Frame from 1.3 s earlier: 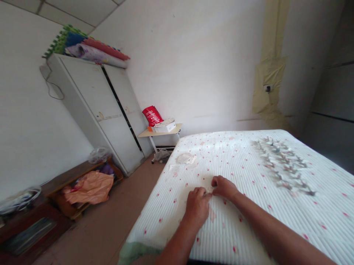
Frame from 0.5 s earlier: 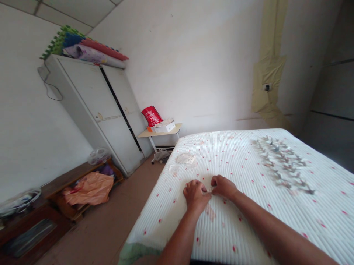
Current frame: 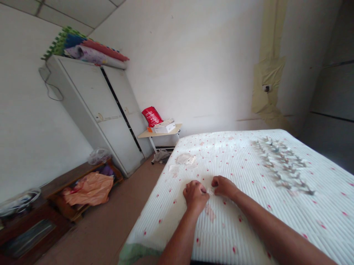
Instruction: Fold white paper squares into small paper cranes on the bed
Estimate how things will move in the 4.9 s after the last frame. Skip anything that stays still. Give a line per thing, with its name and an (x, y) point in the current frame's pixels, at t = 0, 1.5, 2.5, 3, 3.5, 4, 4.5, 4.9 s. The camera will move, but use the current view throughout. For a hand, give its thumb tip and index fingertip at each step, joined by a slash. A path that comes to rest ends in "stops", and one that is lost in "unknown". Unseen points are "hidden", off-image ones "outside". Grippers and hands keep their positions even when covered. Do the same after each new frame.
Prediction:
left hand: (206, 195)/(204, 192) (206, 195)/(210, 185) (205, 195)/(208, 190) (208, 196)/(210, 196) (207, 196)/(213, 193) (211, 196)/(214, 196) stops
right hand: (218, 192)/(214, 188) (219, 190)/(217, 190) (222, 192)/(218, 193) (218, 189)/(214, 192) (219, 189)/(216, 190) (223, 195)/(218, 196) (221, 196)/(218, 199) (220, 195)/(218, 199)

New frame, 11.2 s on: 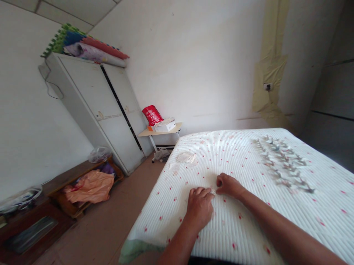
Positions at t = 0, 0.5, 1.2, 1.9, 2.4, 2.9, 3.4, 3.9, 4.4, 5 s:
small folded white paper: (215, 192) (216, 192) (215, 193) (214, 191) (212, 191) (210, 184) stops
left hand: (210, 202)/(217, 197) (210, 202)/(217, 197) (210, 202)/(218, 197) (208, 203)/(216, 197) (208, 203)/(215, 198) (209, 190)/(209, 186) (208, 187)/(209, 189) (208, 188)/(210, 190) (207, 188)/(208, 190) (206, 189)/(206, 187)
right hand: (220, 192)/(219, 188) (223, 188)/(222, 186) (220, 192)/(220, 187) (224, 190)/(217, 188) (221, 192)/(218, 192) (215, 187)/(217, 188) (213, 185)/(215, 185) stops

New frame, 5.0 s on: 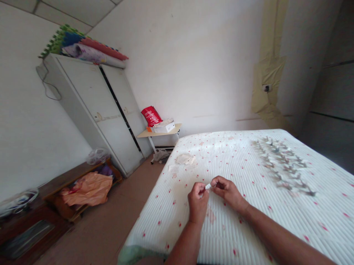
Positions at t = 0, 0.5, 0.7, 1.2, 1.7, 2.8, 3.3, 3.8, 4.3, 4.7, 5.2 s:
small folded white paper: (208, 187) (208, 187) (209, 188) (210, 189) (209, 191) (209, 197) (210, 197) (209, 196) stops
left hand: (206, 191)/(206, 190) (208, 191)/(205, 189) (209, 191)/(205, 190) (211, 192)/(208, 187) (207, 191)/(203, 185) (205, 200)/(208, 201) (204, 199)/(208, 201) (204, 197)/(206, 199) (203, 196)/(205, 197) stops
right hand: (213, 188)/(214, 188) (213, 187)/(214, 189) (213, 186)/(213, 188) (212, 189)/(214, 191) (216, 189)/(210, 187) (212, 196)/(211, 201) (215, 195)/(212, 199) (215, 194)/(212, 196) (215, 194)/(212, 196) (214, 193)/(212, 194) (216, 193)/(213, 193)

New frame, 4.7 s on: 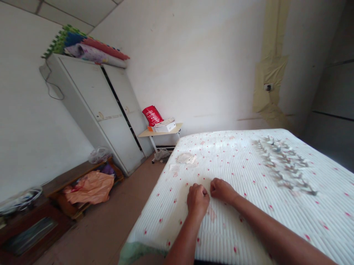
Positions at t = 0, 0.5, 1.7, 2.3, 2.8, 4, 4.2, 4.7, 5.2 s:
right hand: (215, 192)/(213, 193) (216, 192)/(214, 192) (215, 193)/(213, 192) (215, 194)/(213, 192) (215, 193)/(213, 192) (217, 193)/(206, 185) (217, 193)/(206, 190) (215, 193)/(210, 191) (215, 193)/(213, 193)

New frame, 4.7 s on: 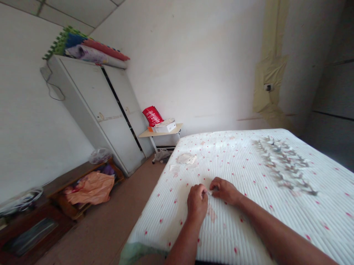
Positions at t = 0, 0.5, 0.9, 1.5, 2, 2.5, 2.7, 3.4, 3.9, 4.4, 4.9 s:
left hand: (203, 196)/(207, 194) (204, 194)/(205, 193) (202, 192)/(203, 190) (201, 191)/(203, 190) (203, 191)/(203, 189) (202, 190)/(203, 190) (202, 191)/(203, 190) (203, 193)/(204, 189) stops
right hand: (215, 193)/(211, 191) (215, 193)/(213, 193) (213, 193)/(211, 193) (211, 190)/(209, 194) (211, 192)/(210, 194) (210, 192)/(210, 194) (210, 191)/(210, 194) (210, 191)/(210, 193) (209, 192)/(209, 192) (210, 188)/(210, 195) (208, 186)/(212, 193)

